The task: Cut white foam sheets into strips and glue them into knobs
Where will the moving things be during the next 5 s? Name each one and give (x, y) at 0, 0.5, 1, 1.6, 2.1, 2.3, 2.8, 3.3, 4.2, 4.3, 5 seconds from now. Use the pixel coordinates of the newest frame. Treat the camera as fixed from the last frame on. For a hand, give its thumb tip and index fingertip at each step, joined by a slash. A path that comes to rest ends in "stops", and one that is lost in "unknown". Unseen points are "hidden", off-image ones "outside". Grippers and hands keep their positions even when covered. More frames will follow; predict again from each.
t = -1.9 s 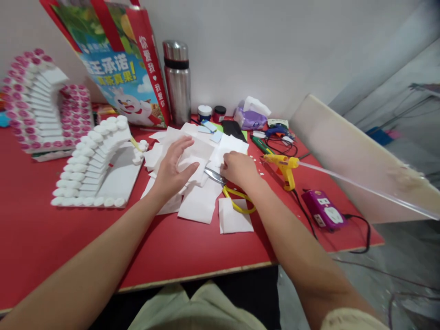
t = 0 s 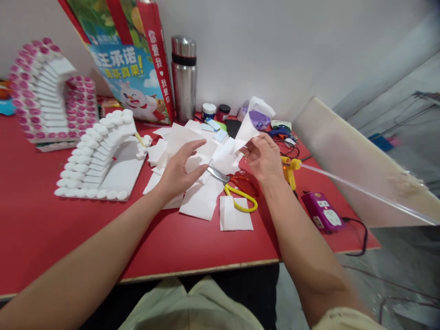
thin white sheet: (241, 138) (199, 138) (218, 170) (215, 154) (217, 155) (218, 154) (221, 167) (215, 163) (217, 158) (217, 158) (210, 154)
left hand: (208, 167)/(209, 142) (210, 163)/(209, 155) (200, 164)/(196, 161) (201, 156)/(201, 153) (199, 154)/(199, 152) (196, 154)/(196, 151) (187, 157)/(195, 159) (202, 160)/(199, 143) (198, 159)/(201, 141) (195, 161)/(203, 151) (203, 160)/(190, 131)
right hand: (251, 137)/(249, 142) (219, 152)/(210, 151) (234, 140)/(222, 155) (229, 152)/(229, 151) (233, 154)/(232, 149) (236, 153)/(236, 148) (244, 152)/(242, 153) (232, 158)/(234, 143) (234, 149)/(241, 125) (234, 150)/(235, 129) (226, 159)/(233, 132)

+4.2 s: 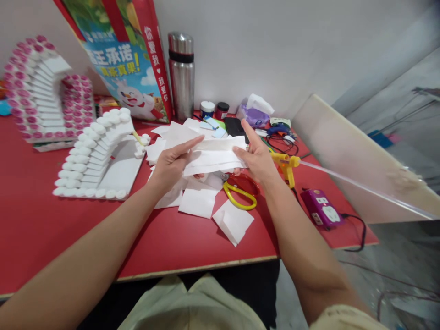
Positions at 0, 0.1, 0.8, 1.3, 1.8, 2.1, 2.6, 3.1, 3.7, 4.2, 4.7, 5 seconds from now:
scissors with yellow and red handles: (236, 187) (236, 187) (236, 187) (236, 187) (236, 187) (236, 187) (236, 187) (236, 187) (236, 187) (236, 183) (257, 169) (237, 177)
thin white sheet: (214, 156) (214, 156) (208, 151) (211, 154) (217, 160) (220, 162) (218, 162) (213, 174) (206, 168) (201, 152) (196, 144) (202, 147)
left hand: (196, 157)/(199, 139) (194, 160)/(201, 150) (201, 158)/(188, 130) (202, 160)/(199, 156) (195, 165)/(199, 161) (196, 171)/(205, 164) (200, 161)/(201, 166) (210, 177)/(215, 177) (210, 171)/(205, 179) (204, 158)/(200, 167) (200, 151)/(196, 155) (203, 154)/(200, 160)
right hand: (232, 147)/(239, 122) (232, 148)/(233, 127) (225, 157)/(231, 130) (227, 156)/(227, 147) (243, 156)/(242, 155) (243, 150)/(243, 151) (237, 148)/(241, 151) (221, 161)/(228, 158) (233, 163)/(237, 164) (238, 187)/(231, 174) (250, 177)/(245, 171) (230, 191)/(227, 179)

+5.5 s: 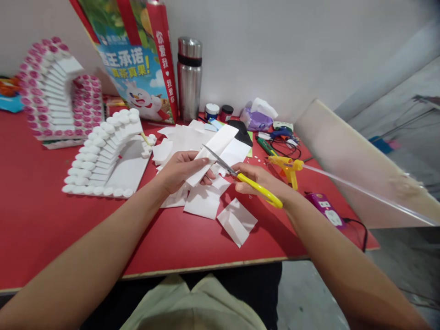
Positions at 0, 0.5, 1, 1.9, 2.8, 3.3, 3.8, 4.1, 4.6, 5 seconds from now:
scissors with yellow and red handles: (241, 177) (239, 176) (247, 172) (259, 190) stops
thin white sheet: (211, 155) (210, 155) (200, 164) (205, 164) hidden hidden hidden hidden hidden hidden
thin white sheet: (235, 154) (235, 154) (235, 154) (234, 155) (228, 148) (220, 166) (216, 153) (223, 154) (225, 153) (225, 158)
left hand: (214, 159)/(212, 167) (213, 159)/(211, 168) (211, 159)/(211, 158) (202, 160)/(199, 133) (226, 174)/(227, 152) (200, 148)/(197, 150) (197, 147)/(188, 128) (204, 155)/(203, 141) (205, 159)/(210, 146) (204, 156)/(209, 148)
right hand: (230, 190)/(229, 179) (228, 188)/(229, 179) (229, 176)/(237, 176) (236, 169)/(234, 167) (230, 159)/(226, 160) (249, 143)/(249, 148) (232, 158)/(231, 151) (233, 157)/(232, 148) (239, 156)/(239, 145) (239, 155)/(239, 148)

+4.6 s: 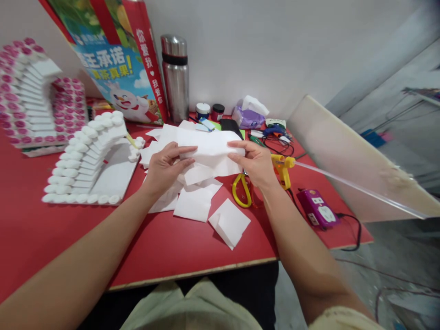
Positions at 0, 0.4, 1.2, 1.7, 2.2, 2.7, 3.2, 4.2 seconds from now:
thin white sheet: (210, 154) (210, 158) (210, 169) (209, 165) (208, 165) (210, 163) (218, 171) (207, 177)
left hand: (194, 160)/(197, 147) (192, 157)/(197, 149) (191, 153)/(176, 158) (194, 161)/(188, 160) (197, 162)/(191, 156) (197, 161)/(194, 161) (187, 176)/(198, 174) (210, 189)/(205, 192)
right hand: (228, 155)/(228, 144) (228, 154)/(228, 147) (229, 154)/(227, 151) (219, 163)/(224, 157) (218, 165)/(221, 152) (224, 163)/(225, 159) (237, 159)/(238, 164) (225, 152)/(223, 150)

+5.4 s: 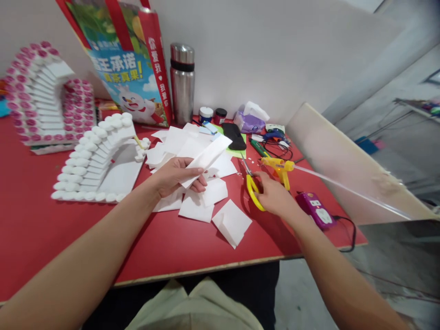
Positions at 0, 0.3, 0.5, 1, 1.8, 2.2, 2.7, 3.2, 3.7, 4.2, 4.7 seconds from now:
scissors with yellow and red handles: (253, 184) (268, 182) (253, 186) (233, 184) (235, 184) (246, 175) (242, 163) (240, 159) (243, 168) (245, 170) (249, 182)
thin white sheet: (206, 161) (203, 157) (203, 155) (208, 160) (208, 162) (195, 169) (195, 168) (198, 170) (200, 171) (202, 169) (204, 170)
left hand: (208, 171)/(204, 173) (206, 166)/(202, 167) (206, 165)/(202, 166) (212, 169)/(207, 171) (211, 172)/(207, 174) (204, 158)/(205, 162) (199, 163)/(207, 163) (196, 160)/(204, 160) (200, 160)/(207, 162) stops
right hand: (253, 191)/(252, 176) (260, 192)/(257, 180) (247, 199)/(243, 186) (226, 200)/(227, 185) (223, 196)/(227, 186) (241, 174)/(247, 172) (243, 168)/(245, 166) (234, 167)/(233, 168) (244, 172)/(249, 162) (242, 171)/(250, 162) (246, 178)/(255, 177)

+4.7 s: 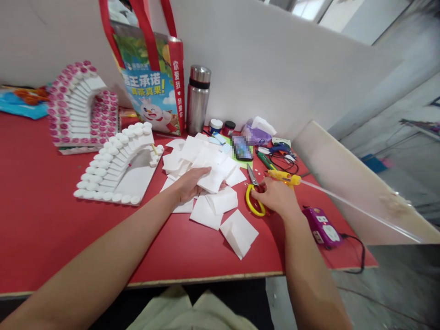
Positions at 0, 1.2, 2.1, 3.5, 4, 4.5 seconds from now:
scissors with yellow and red handles: (255, 192) (254, 202) stops
thin white sheet: (212, 179) (203, 185) (197, 176) (213, 178) stops
left hand: (212, 168)/(218, 170) (205, 163)/(222, 169) (199, 169)/(209, 164) (211, 170)/(226, 170) (213, 163)/(226, 167) (210, 172)/(224, 168)
right hand: (252, 189)/(261, 188) (223, 168)/(220, 167) (233, 163)/(232, 155) (224, 166)/(229, 165) (221, 169)/(227, 165) (223, 164)/(228, 166)

